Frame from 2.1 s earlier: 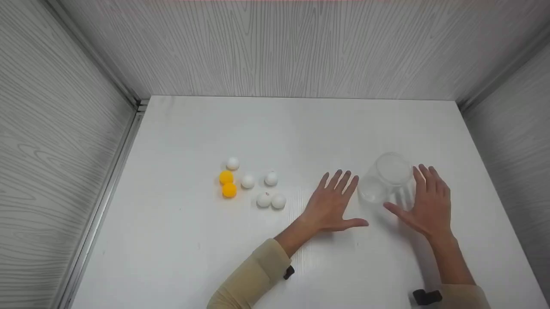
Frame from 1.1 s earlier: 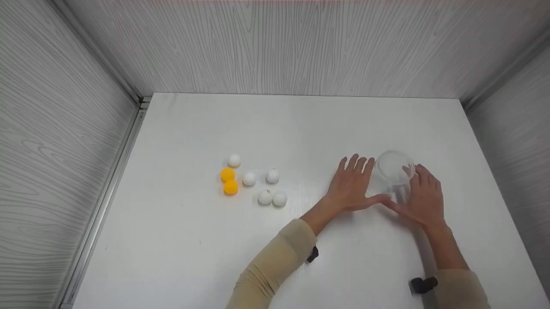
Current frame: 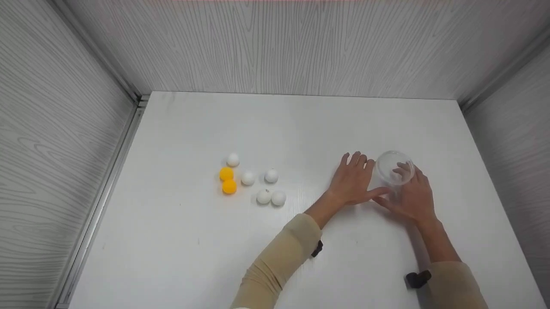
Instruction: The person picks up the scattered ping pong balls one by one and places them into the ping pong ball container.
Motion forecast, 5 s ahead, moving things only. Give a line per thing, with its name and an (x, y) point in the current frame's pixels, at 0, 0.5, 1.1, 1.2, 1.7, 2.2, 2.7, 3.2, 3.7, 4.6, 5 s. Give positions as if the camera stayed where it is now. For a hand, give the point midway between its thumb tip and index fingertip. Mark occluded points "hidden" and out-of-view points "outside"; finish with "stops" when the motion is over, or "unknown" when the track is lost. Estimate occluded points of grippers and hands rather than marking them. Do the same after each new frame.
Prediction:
clear plastic container: (390, 174) (386, 173) (379, 173) (378, 173) (371, 174) (366, 175) (361, 176) (355, 177) (348, 178) (336, 180) (332, 181)
left hand: (376, 173) (371, 172) (364, 171) (362, 171) (356, 172) (351, 174) (345, 174) (339, 175) (333, 176) (322, 178) (318, 179)
right hand: (382, 179) (377, 179) (371, 179) (369, 178) (363, 179) (359, 180) (354, 181) (349, 182) (343, 182) (332, 183) (328, 184)

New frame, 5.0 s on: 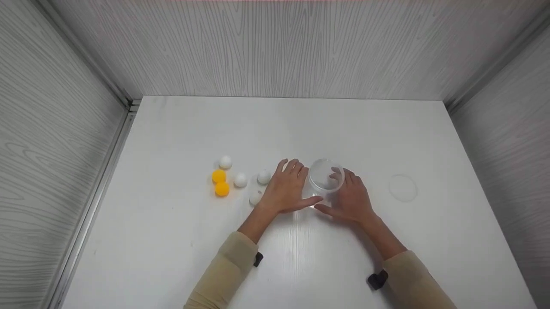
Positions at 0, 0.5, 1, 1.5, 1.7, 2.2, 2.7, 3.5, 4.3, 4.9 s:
clear plastic container: (324, 181) (319, 181) (314, 181) stops
left hand: (309, 180) (304, 179) (299, 180) (299, 179) (300, 179) (293, 175) (286, 174) (276, 183) (271, 193) (269, 195)
right hand: (320, 184) (314, 183) (309, 182) stops

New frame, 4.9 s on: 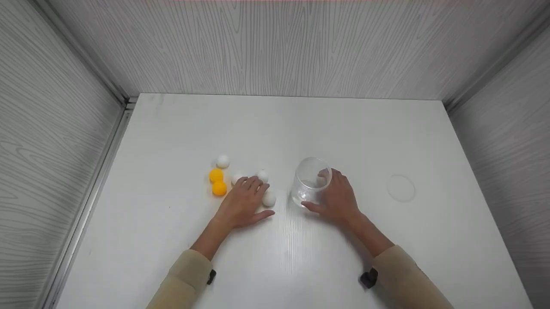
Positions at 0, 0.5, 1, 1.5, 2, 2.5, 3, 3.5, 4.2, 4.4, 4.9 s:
white ping pong ball: (269, 199) (269, 199) (270, 199) (271, 200) (273, 197) (278, 190) (282, 184) (289, 181) (307, 176) (308, 174) (311, 173)
left hand: (267, 194) (265, 192) (264, 194) (266, 194) (269, 192) (273, 184) (277, 178) (284, 176) (302, 172) (304, 170) (307, 170)

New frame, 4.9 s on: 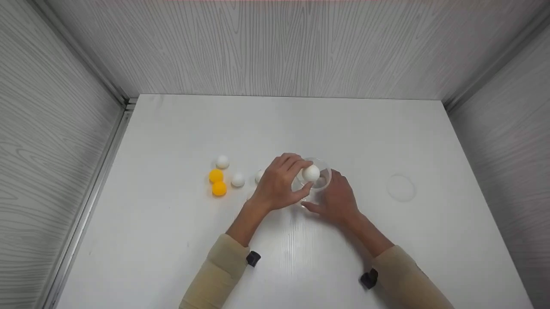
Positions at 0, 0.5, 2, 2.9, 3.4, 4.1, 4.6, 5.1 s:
white ping pong ball: (311, 173) (310, 172) (318, 182) stops
left hand: (307, 170) (308, 168) (308, 169) (296, 168) (287, 167) (274, 168) (271, 168) (265, 170)

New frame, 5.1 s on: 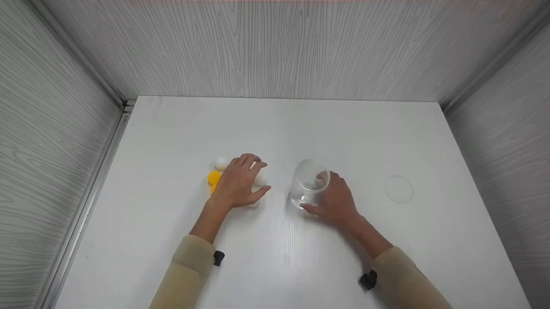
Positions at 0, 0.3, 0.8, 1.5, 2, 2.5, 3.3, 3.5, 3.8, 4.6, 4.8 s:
white ping pong ball: (260, 179) (260, 179) (260, 179) (260, 179) (260, 179) (262, 177) (263, 178) (263, 178) (265, 178) (268, 175) (270, 173)

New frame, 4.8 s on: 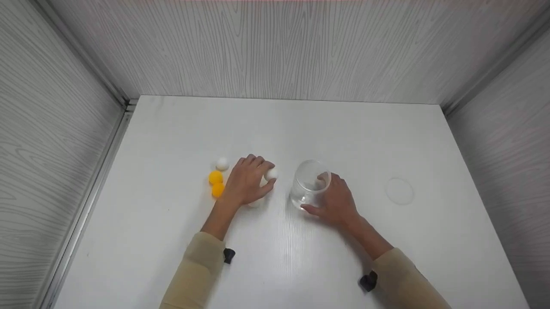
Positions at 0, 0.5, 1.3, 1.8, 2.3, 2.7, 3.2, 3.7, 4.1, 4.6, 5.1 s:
white ping pong ball: (271, 173) (273, 172) (273, 172) (279, 170) (289, 169) (299, 172) (308, 174) (312, 173) (314, 173) (316, 175) hidden
left hand: (270, 169) (272, 168) (272, 168) (278, 165) (287, 165) (297, 167) (306, 168) (309, 168) (312, 168) stops

